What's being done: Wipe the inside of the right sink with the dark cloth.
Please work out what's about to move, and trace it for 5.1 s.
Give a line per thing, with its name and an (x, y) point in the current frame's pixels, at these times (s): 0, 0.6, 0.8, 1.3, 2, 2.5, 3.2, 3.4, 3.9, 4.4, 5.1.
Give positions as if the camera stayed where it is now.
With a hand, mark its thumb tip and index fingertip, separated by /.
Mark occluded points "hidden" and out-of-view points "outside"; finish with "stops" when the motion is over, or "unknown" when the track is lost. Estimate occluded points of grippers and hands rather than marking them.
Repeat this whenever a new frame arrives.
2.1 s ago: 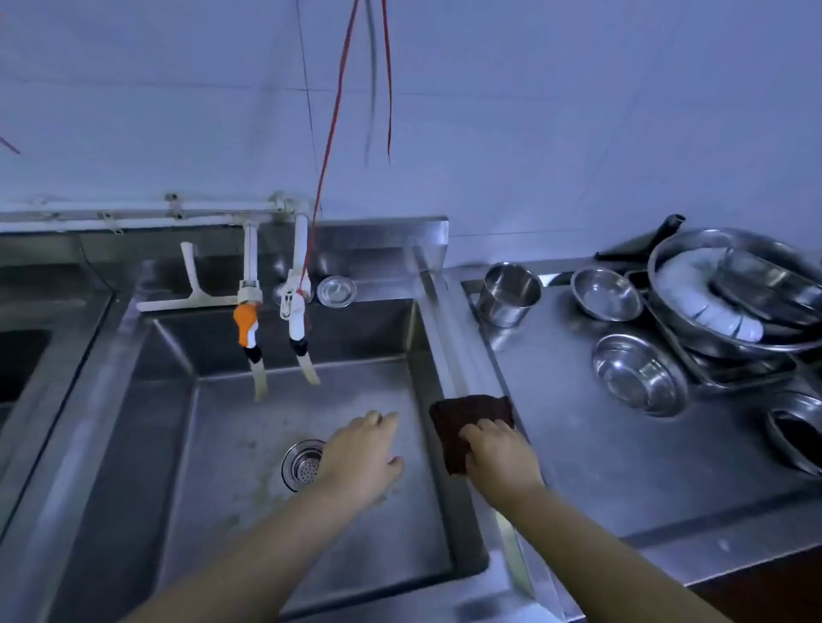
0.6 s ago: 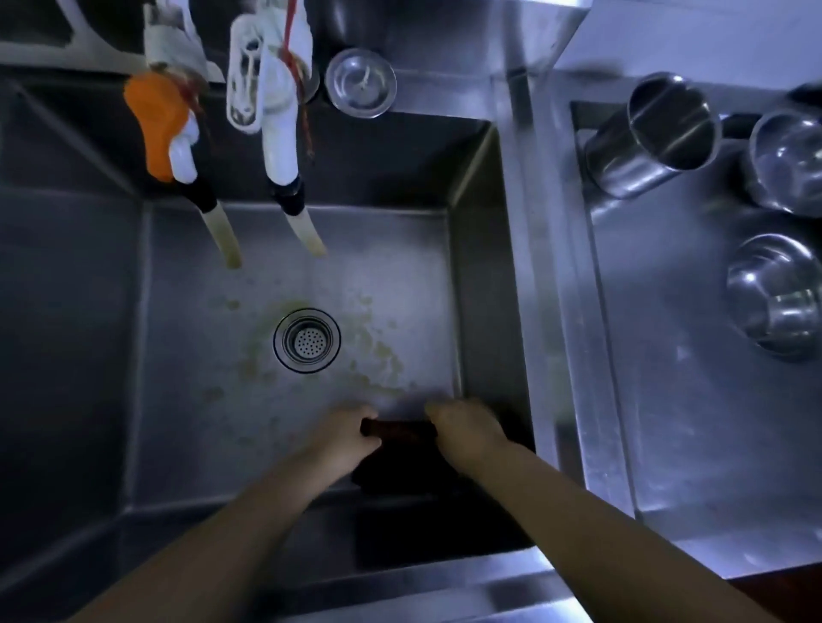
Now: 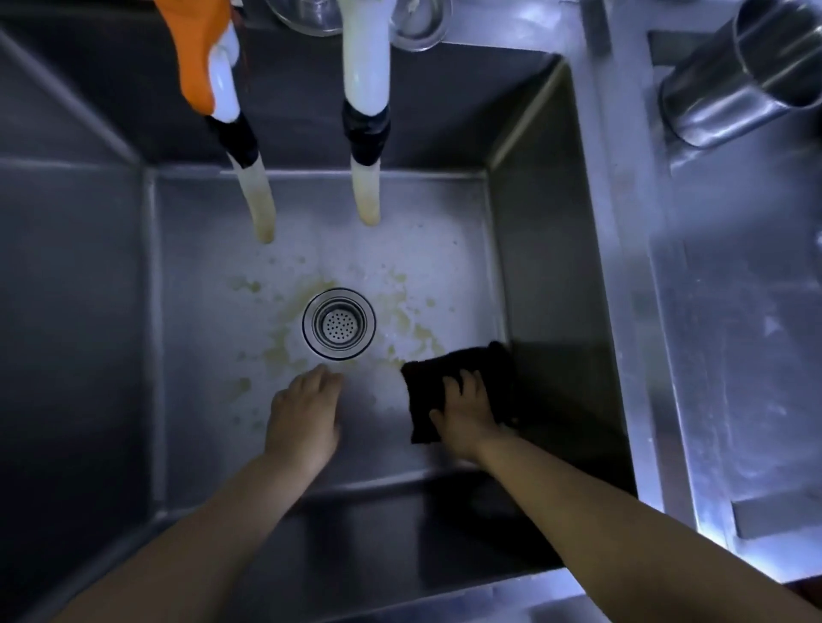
dark brown cloth: (456, 388) (462, 317) (456, 380) (464, 264) (436, 302) (415, 302) (389, 252) (415, 337) (374, 301) (290, 275) (389, 421)
left hand: (339, 418)/(340, 368) (323, 394)/(305, 329) (322, 391)/(305, 331) (323, 398)/(304, 328) (321, 393)/(305, 328) (322, 392)/(304, 327) (315, 395)/(302, 328) (313, 396)/(301, 328) (223, 403)/(196, 344) (213, 382)/(185, 333) (198, 386)/(177, 350)
right hand: (433, 405)/(450, 373) (431, 332)/(458, 296) (424, 416)/(448, 366) (422, 271)/(471, 245) (393, 340)/(423, 291) (363, 334)/(404, 281) (358, 301)/(362, 248) (385, 392)/(392, 333) (327, 347)/(362, 289) (284, 319)/(256, 279) (391, 475)/(359, 437)

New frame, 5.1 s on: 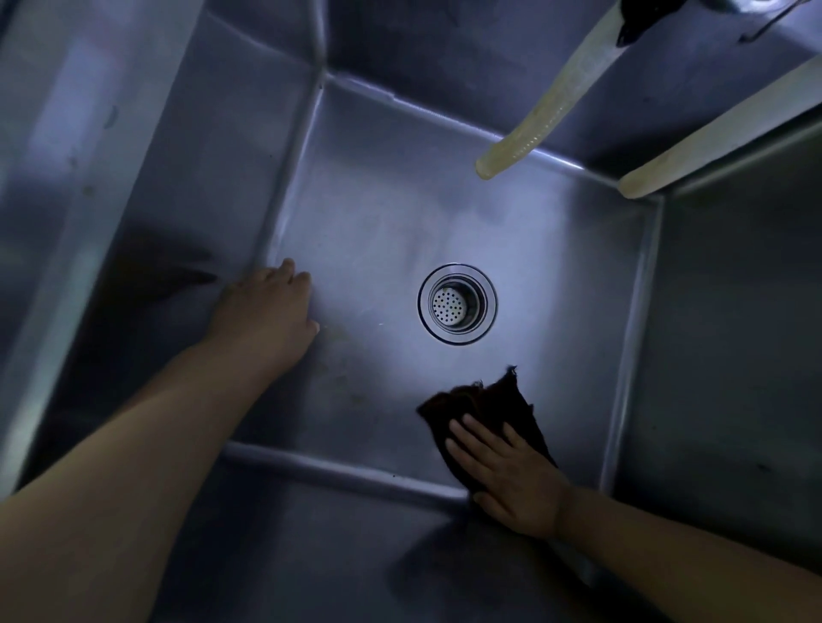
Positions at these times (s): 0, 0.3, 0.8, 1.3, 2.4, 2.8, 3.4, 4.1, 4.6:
dark brown cloth: (485, 430) (397, 322) (508, 237) (463, 316) (472, 323) (471, 317) (475, 317) (557, 317) (448, 163)
left hand: (318, 318)/(305, 272) (320, 314)/(308, 270) (327, 325)/(323, 270) (335, 331)/(333, 275) (339, 326)/(338, 276) (343, 327)/(342, 277) (338, 329)/(337, 280) (342, 330)/(341, 277) (338, 313)/(336, 254)
right hand: (472, 492)/(447, 437) (377, 365)/(361, 314) (471, 260)/(486, 217) (421, 311)/(438, 309) (431, 319)/(447, 334) (430, 317)/(436, 326) (429, 326)/(459, 327) (520, 317)/(551, 289) (407, 172)/(438, 128)

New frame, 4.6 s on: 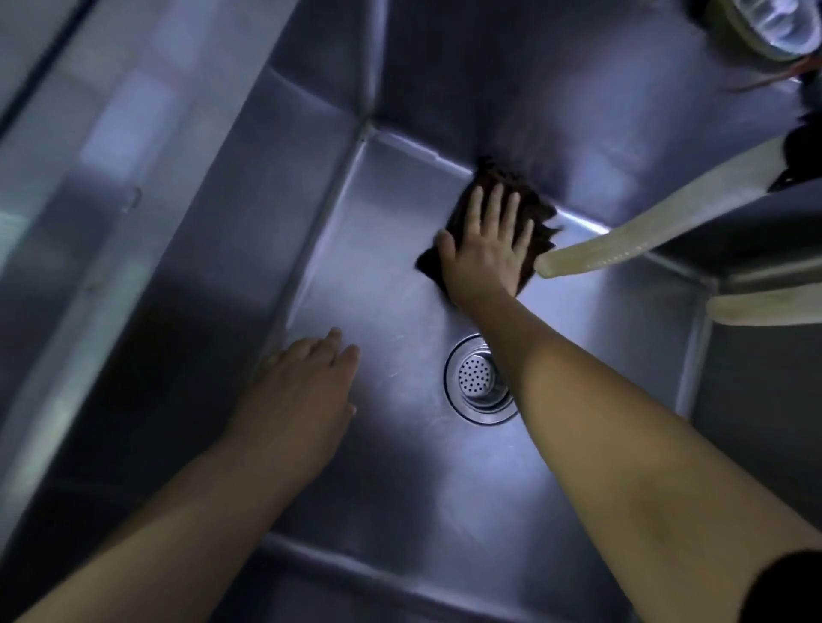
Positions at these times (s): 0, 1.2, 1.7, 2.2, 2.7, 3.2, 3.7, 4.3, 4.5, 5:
dark brown cloth: (489, 229) (365, 269) (370, 400) (356, 257) (269, 472) (437, 533) (381, 329) (307, 442) (352, 475) (585, 516)
left hand: (360, 394)/(363, 326) (331, 344)/(340, 305) (160, 409)/(204, 397) (170, 406)/(195, 417) (163, 394)/(206, 394) (188, 395)/(205, 395) (184, 386)/(185, 401) (161, 394)/(173, 409) (159, 395)/(159, 412) (283, 453)/(299, 435)
right hand: (444, 234)/(482, 192) (326, 316)/(317, 260) (336, 454)/(333, 388) (305, 273)/(336, 223) (263, 536)/(215, 506) (443, 599)/(399, 558) (350, 379)/(340, 315) (269, 505)/(260, 435) (337, 542)/(315, 478) (534, 545)/(551, 485)

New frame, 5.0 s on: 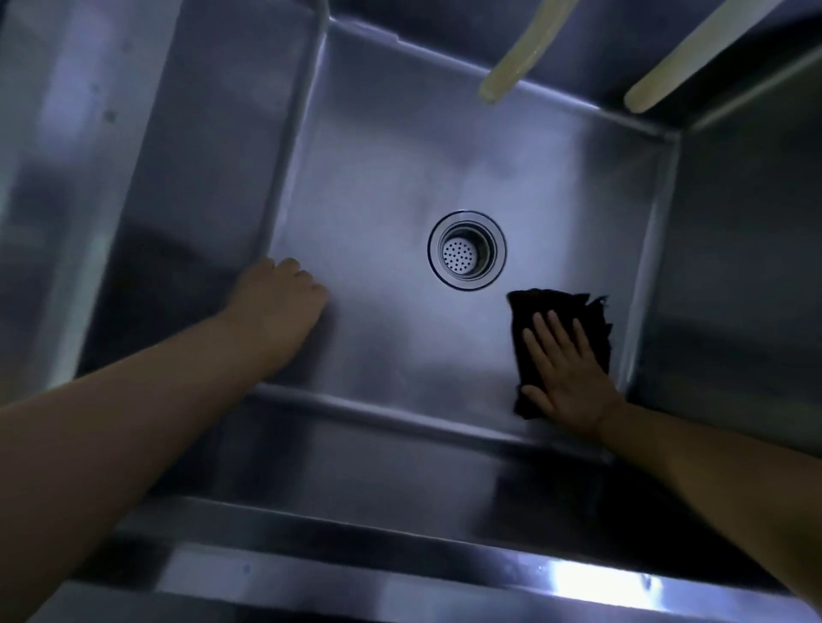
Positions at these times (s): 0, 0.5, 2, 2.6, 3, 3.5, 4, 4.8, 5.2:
dark brown cloth: (559, 347) (380, 337) (547, 241) (530, 182) (390, 130) (502, 118) (557, 304) (561, 297) (613, 269)
left hand: (293, 308)/(305, 297) (309, 320)/(316, 285) (343, 339)/(351, 259) (341, 332)/(351, 256) (342, 329)/(350, 254) (341, 329)/(351, 253) (339, 334)/(351, 259) (345, 339)/(353, 259) (346, 347)/(348, 261)
right hand: (517, 374)/(531, 332) (358, 385)/(342, 334) (511, 259)/(538, 222) (492, 186)/(532, 150) (348, 161)/(364, 107) (465, 142)/(481, 92) (510, 325)/(539, 281) (527, 327)/(532, 276) (570, 274)/(609, 238)

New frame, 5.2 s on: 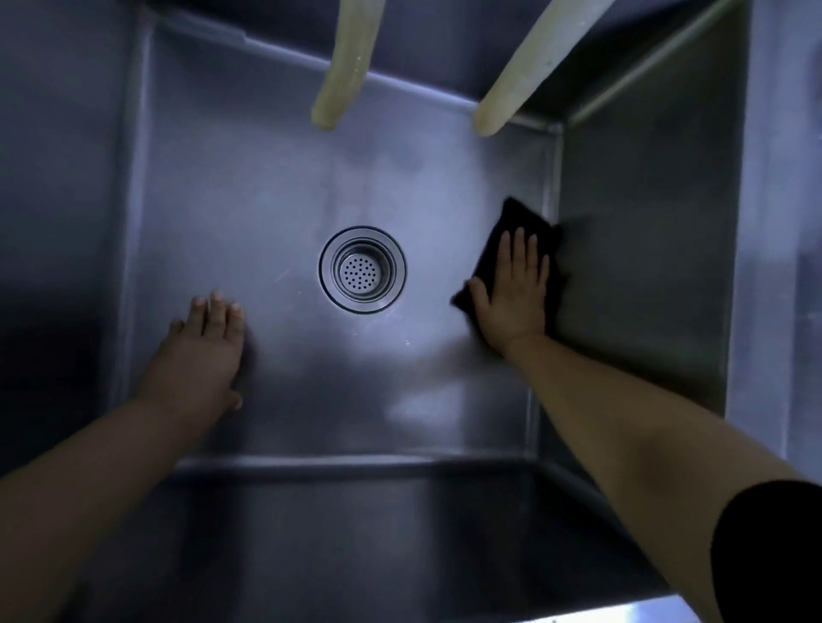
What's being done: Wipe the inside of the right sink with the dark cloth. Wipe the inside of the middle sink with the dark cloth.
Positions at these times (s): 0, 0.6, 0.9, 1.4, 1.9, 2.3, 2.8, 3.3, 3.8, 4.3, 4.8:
dark brown cloth: (512, 271) (426, 380) (267, 312) (202, 410) (362, 415) outside hidden hidden outside outside outside
left hand: (239, 398)/(226, 300) (35, 420)/(75, 396) outside outside outside unknown
right hand: (473, 281)/(506, 239) (387, 425)/(398, 366) (224, 365)/(220, 293) (213, 457)/(161, 443) (379, 447)/(314, 419) outside unknown

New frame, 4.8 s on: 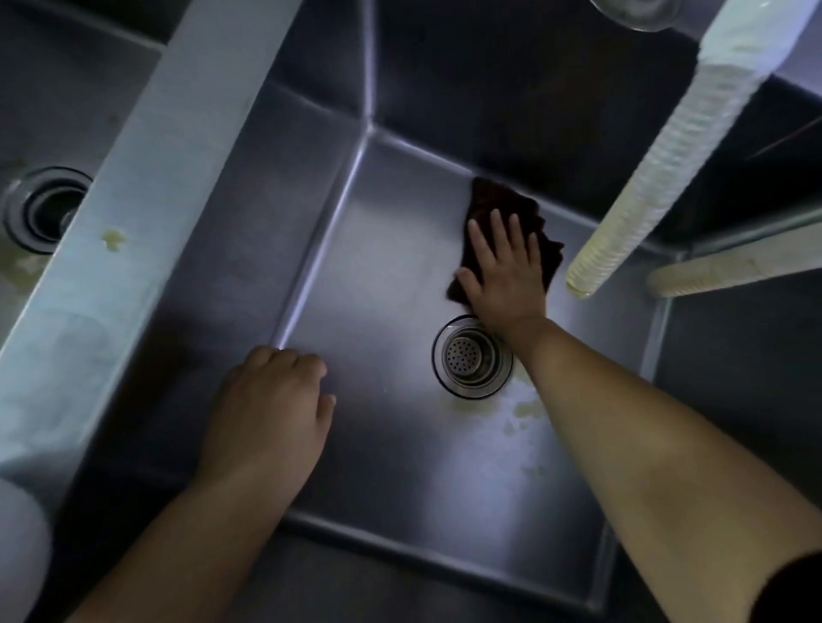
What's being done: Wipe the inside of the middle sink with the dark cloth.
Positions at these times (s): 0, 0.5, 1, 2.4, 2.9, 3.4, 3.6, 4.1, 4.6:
dark brown cloth: (505, 241) (533, 403) (515, 276) (483, 371) (498, 366) (497, 365) (497, 368) stops
left hand: (323, 411)/(312, 393) (347, 392)/(333, 375) (353, 389)/(343, 371) (353, 402)/(342, 390) (412, 396)/(411, 382) (430, 380)/(456, 341) stops
right hand: (461, 273)/(476, 226) (482, 434)/(507, 387) (464, 286)/(500, 250) (442, 375)/(455, 379) (449, 386)/(459, 357) (444, 375)/(460, 357) (452, 370)/(454, 361) (444, 382)/(452, 353) (462, 373)/(458, 375)

